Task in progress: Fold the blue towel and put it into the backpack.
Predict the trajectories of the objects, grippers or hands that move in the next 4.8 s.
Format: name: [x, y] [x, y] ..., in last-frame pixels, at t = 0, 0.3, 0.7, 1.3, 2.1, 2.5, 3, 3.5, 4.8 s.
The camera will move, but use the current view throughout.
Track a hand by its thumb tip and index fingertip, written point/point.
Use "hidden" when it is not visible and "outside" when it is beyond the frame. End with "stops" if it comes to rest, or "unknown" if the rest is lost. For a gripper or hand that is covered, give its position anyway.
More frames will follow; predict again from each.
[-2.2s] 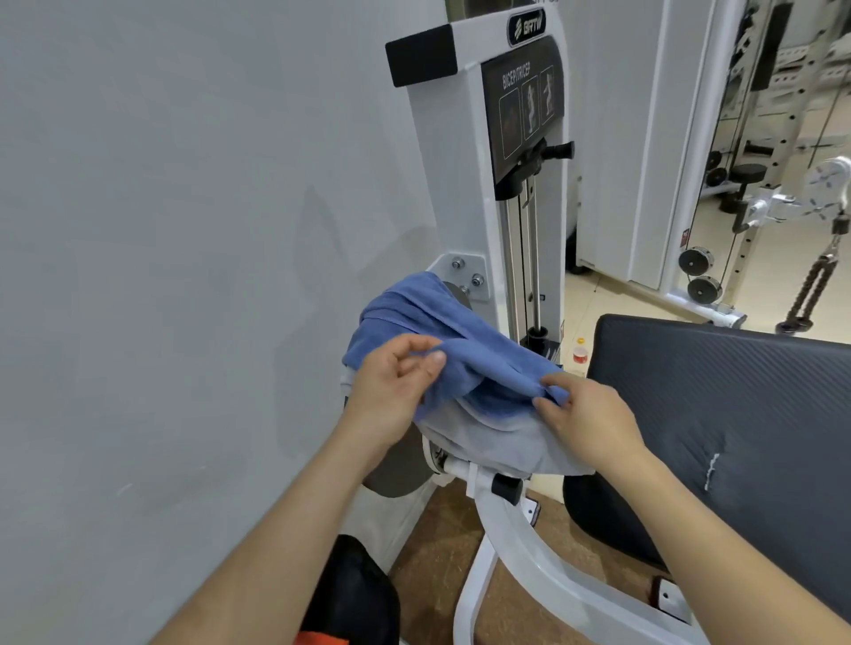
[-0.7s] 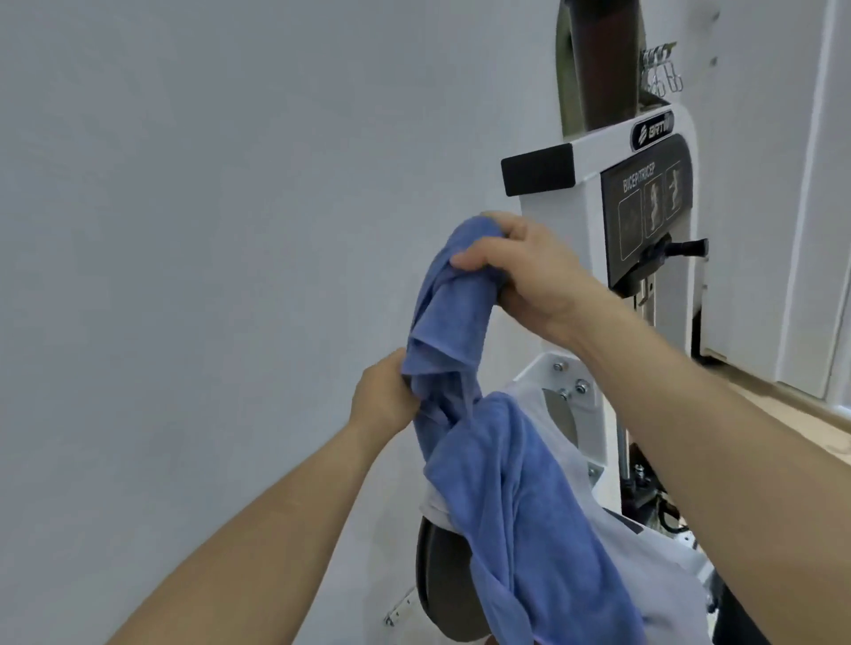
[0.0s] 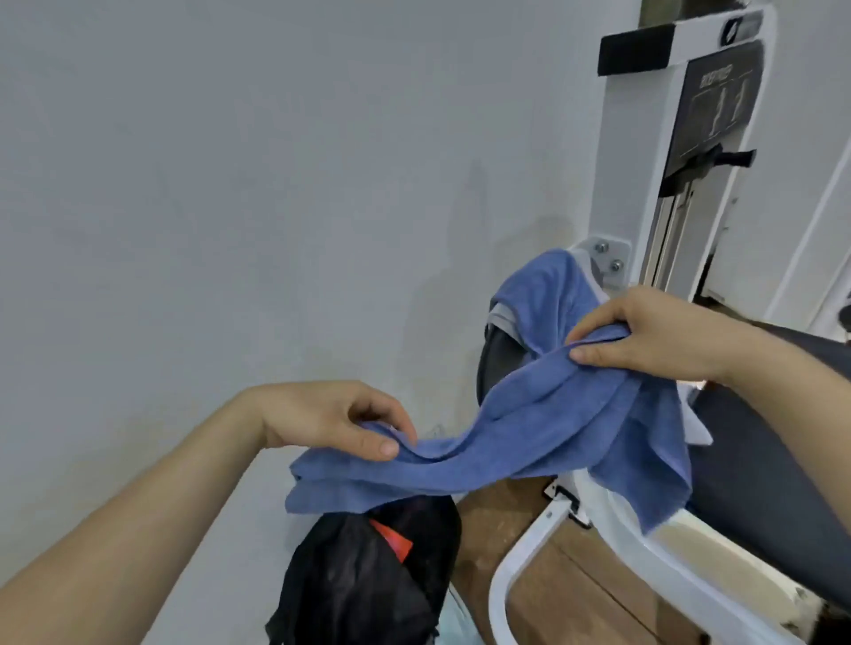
blue towel: [532, 423] outside outside hidden outside outside outside outside outside
left hand: [399, 453]/[411, 452] [378, 574]/[393, 595] outside unknown
right hand: [566, 353]/[564, 357] [646, 579]/[633, 637] outside unknown

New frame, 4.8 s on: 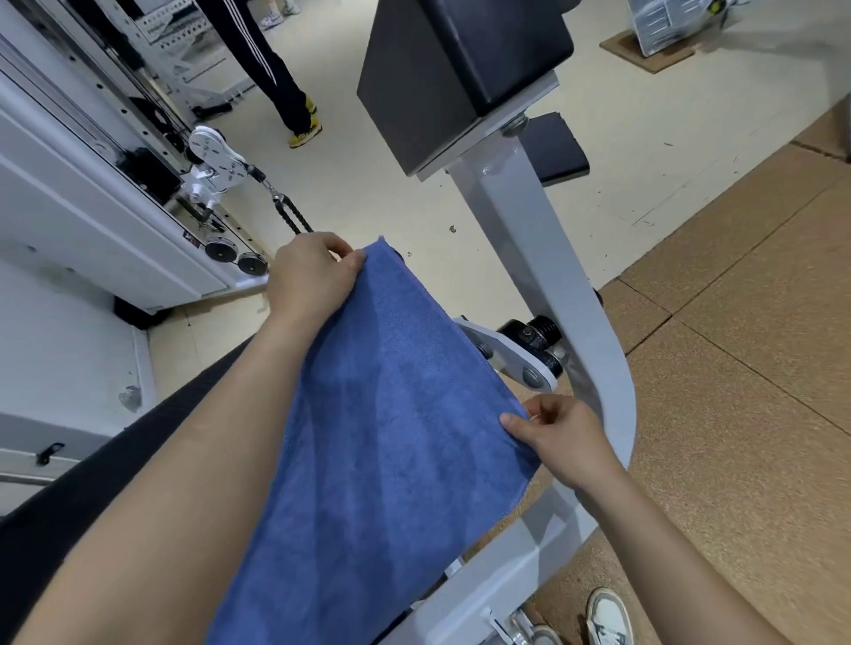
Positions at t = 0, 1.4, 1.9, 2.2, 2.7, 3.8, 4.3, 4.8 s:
blue towel: [386, 459] [276, 517] [251, 574] [204, 614] [204, 563] [122, 631] outside outside
left hand: [358, 244]/[356, 254] [187, 630]/[189, 598] outside outside outside outside/[8, 633] outside outside
right hand: [499, 414]/[517, 429] [119, 572]/[99, 520] [192, 495]/[153, 500] [169, 505]/[150, 522] [98, 431]/[109, 428] outside outside outside

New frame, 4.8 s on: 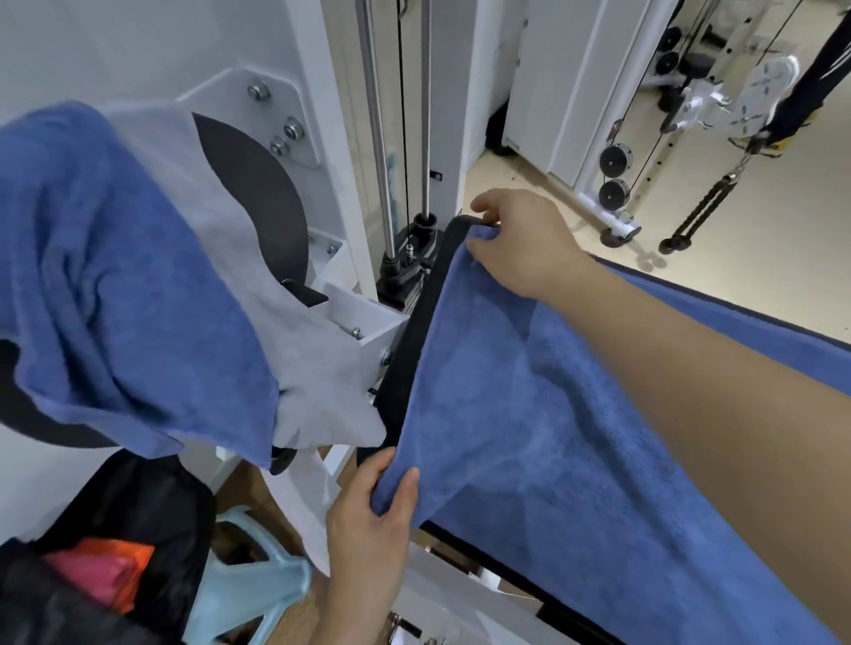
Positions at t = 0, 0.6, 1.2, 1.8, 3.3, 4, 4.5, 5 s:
blue towel: [605, 465] [599, 468] [651, 486] [672, 479] outside outside outside outside
left hand: [411, 462]/[408, 448] [362, 449]/[359, 452] [421, 402]/[449, 387] [478, 257]/[490, 226] outside outside outside outside
right hand: [485, 228]/[479, 215] [481, 226]/[463, 219] [400, 551]/[385, 539] [360, 517]/[350, 527] outside outside outside outside

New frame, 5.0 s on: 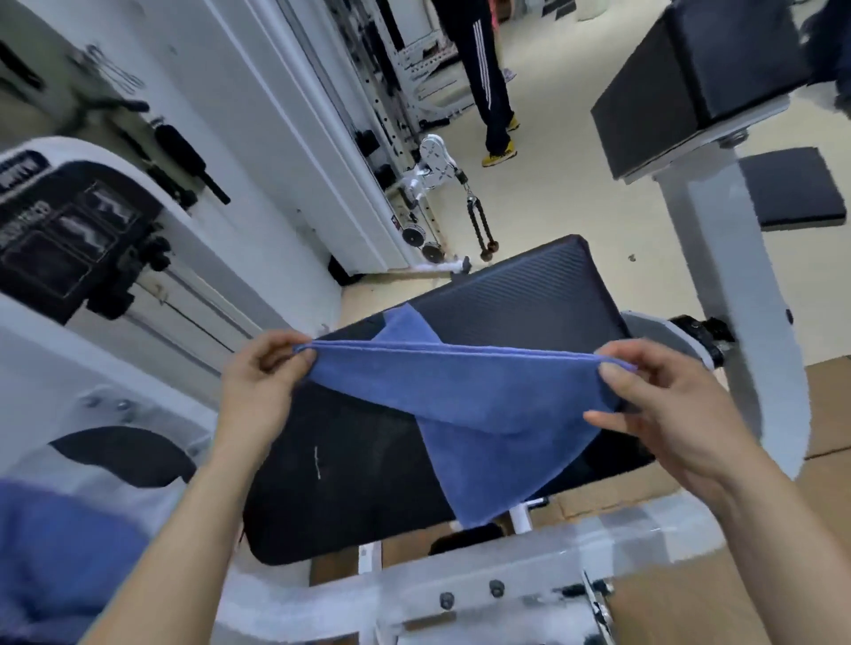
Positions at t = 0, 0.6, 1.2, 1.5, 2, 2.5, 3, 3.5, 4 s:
blue towel: [485, 406] [303, 641] [404, 460] [406, 434] [403, 426] [384, 419] [400, 418] [398, 418] [404, 430]
left hand: [308, 352]/[310, 342] [91, 526]/[75, 531] [274, 387]/[271, 377] [280, 368]/[276, 359] [277, 360]/[267, 352] [280, 470]/[279, 463] [326, 548]/[328, 552] [320, 550]/[320, 535] [322, 572]/[328, 558]
right hand: [597, 370]/[591, 362] [396, 423]/[382, 432] [454, 319]/[450, 322] [439, 290]/[436, 291] [434, 283]/[431, 285] [491, 388]/[481, 376] [515, 491]/[515, 494] [532, 487]/[518, 478] [546, 513]/[524, 495]

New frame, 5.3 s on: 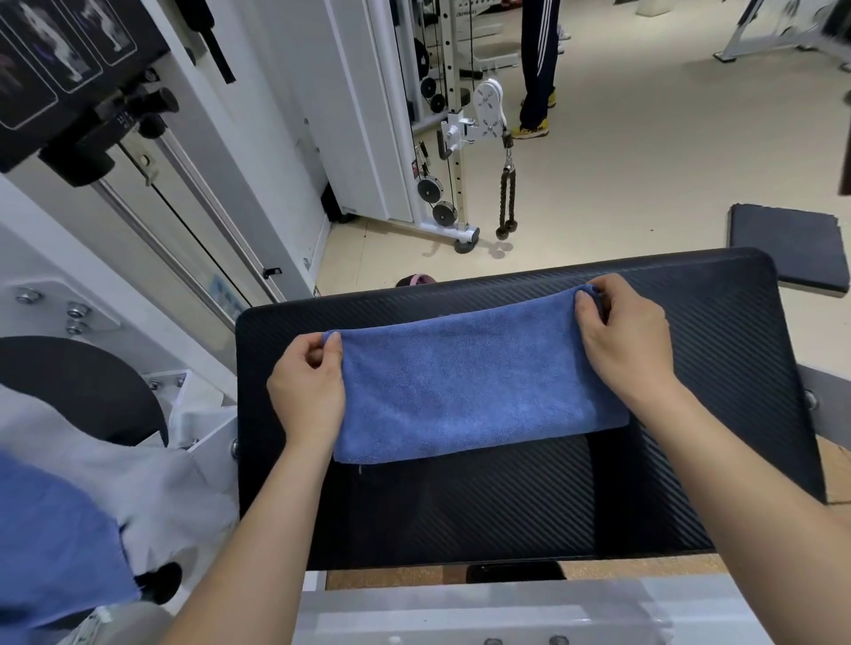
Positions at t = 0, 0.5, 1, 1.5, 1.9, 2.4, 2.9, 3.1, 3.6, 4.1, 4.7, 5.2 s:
blue towel: [472, 379] [485, 374] [475, 377] [466, 383] [470, 384] [482, 385] [504, 374] [530, 377] [541, 377] [536, 381] [531, 389] [532, 374]
left hand: [328, 333]/[334, 339] [459, 361]/[464, 342] [460, 371]/[457, 325] [373, 373]/[352, 333] [372, 362]/[346, 357] [363, 409]/[367, 355] [444, 358]/[399, 276] [525, 355]/[503, 279] [545, 324]/[577, 266] [595, 304]/[600, 295] [590, 308]/[580, 298] [547, 331]/[534, 301]
right hand: [584, 289]/[583, 298] [581, 291]/[584, 296] [498, 385]/[501, 335] [496, 381]/[500, 325] [496, 380]/[500, 327] [441, 392]/[440, 341] [468, 345]/[452, 308] [529, 338]/[512, 317] [586, 357]/[580, 362] [597, 348]/[587, 357] [583, 378]/[591, 344] [564, 389]/[572, 346]

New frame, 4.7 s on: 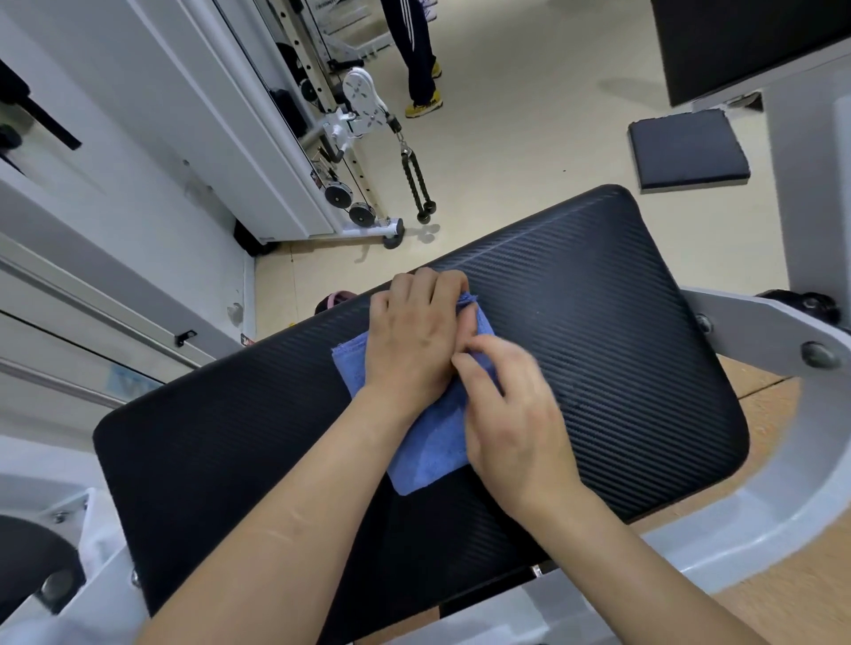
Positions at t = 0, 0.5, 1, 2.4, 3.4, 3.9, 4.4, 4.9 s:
blue towel: [432, 406] [427, 390] [435, 384] [431, 521] [422, 482] [417, 463] [432, 458] [433, 442]
left hand: [461, 304]/[451, 294] [415, 348]/[400, 315] [425, 372]/[389, 320] [394, 604]/[411, 564] [356, 456]/[345, 486] [424, 495]/[433, 472] [417, 484]/[418, 433] [422, 458]/[413, 433]
right hand: [473, 382]/[467, 345] [458, 400]/[455, 349] [468, 396]/[500, 352] [496, 581]/[463, 564] [445, 444]/[461, 457] [441, 428]/[471, 446] [486, 495]/[457, 429] [471, 468]/[442, 418]

